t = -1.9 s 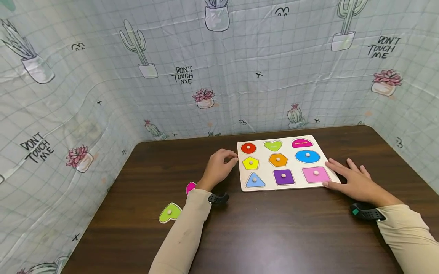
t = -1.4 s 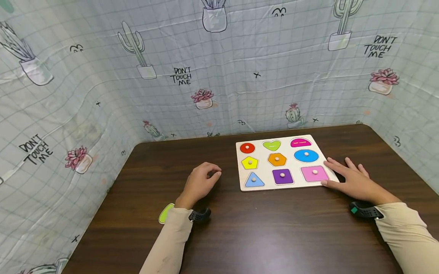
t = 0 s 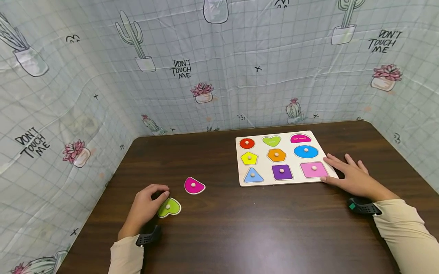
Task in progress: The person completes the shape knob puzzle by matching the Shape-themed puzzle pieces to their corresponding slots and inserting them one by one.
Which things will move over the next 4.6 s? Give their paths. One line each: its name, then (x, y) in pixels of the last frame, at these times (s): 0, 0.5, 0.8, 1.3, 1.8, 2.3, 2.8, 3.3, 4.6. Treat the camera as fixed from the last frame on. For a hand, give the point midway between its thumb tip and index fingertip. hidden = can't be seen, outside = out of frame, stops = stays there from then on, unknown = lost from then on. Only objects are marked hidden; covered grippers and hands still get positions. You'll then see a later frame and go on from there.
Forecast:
green heart puzzle piece: (169, 208) (169, 208) (169, 208) (170, 208) (175, 199) (174, 200) (174, 198) (174, 196) (194, 169)
left hand: (172, 190) (173, 196) (174, 200) (174, 204) (177, 196) (177, 195) (177, 194) (178, 192) (196, 170)

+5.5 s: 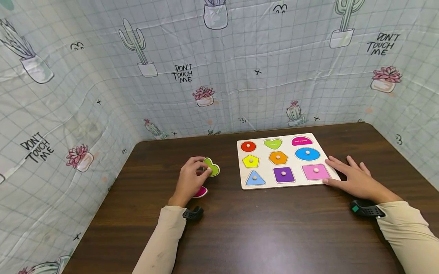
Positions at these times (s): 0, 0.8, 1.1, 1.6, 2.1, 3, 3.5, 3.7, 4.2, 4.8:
green heart puzzle piece: (211, 168) (225, 159) (226, 158) (231, 150) (241, 145) (260, 141) (267, 140) (273, 139) (275, 140) (277, 141)
left hand: (212, 169) (226, 159) (228, 158) (233, 149) (241, 145) (260, 142) (267, 140) (272, 140) (275, 141) (276, 141)

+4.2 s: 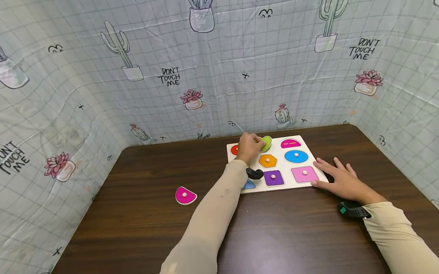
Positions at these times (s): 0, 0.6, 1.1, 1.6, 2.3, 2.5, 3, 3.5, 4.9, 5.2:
left hand: (264, 143) (265, 143) (265, 143) (264, 144) (264, 145) (264, 145) (260, 143) (253, 144) (220, 166) (215, 170)

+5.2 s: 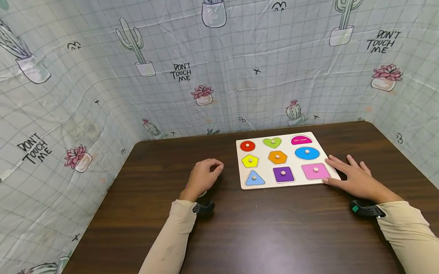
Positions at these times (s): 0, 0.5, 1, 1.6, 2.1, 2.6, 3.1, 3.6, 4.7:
magenta semicircle puzzle piece: (197, 189) (197, 189) (197, 189) (197, 189) (197, 190) (198, 190) (196, 187) (195, 185) (208, 174)
left hand: (225, 165) (209, 173) (200, 181) (196, 186) (196, 189) (197, 188) (197, 186) (196, 184) (208, 173)

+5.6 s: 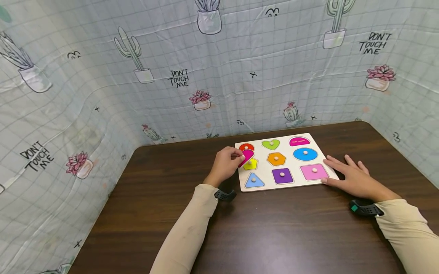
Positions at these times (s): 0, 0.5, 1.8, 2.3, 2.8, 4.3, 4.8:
magenta semicircle puzzle piece: (246, 157) (256, 148) (274, 139) (280, 140) (287, 138) (298, 136) (300, 137)
left hand: (245, 157) (256, 148) (273, 139) (279, 140) (285, 139) (296, 136) (297, 137)

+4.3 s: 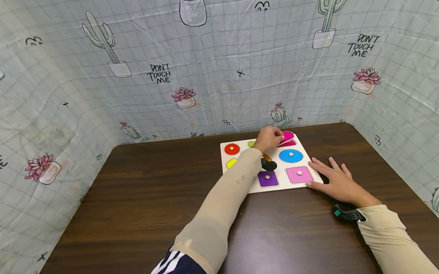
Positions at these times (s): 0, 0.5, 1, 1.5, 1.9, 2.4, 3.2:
left hand: (284, 137) (284, 139) (285, 140) (285, 140) (285, 140) (285, 140) (258, 147)

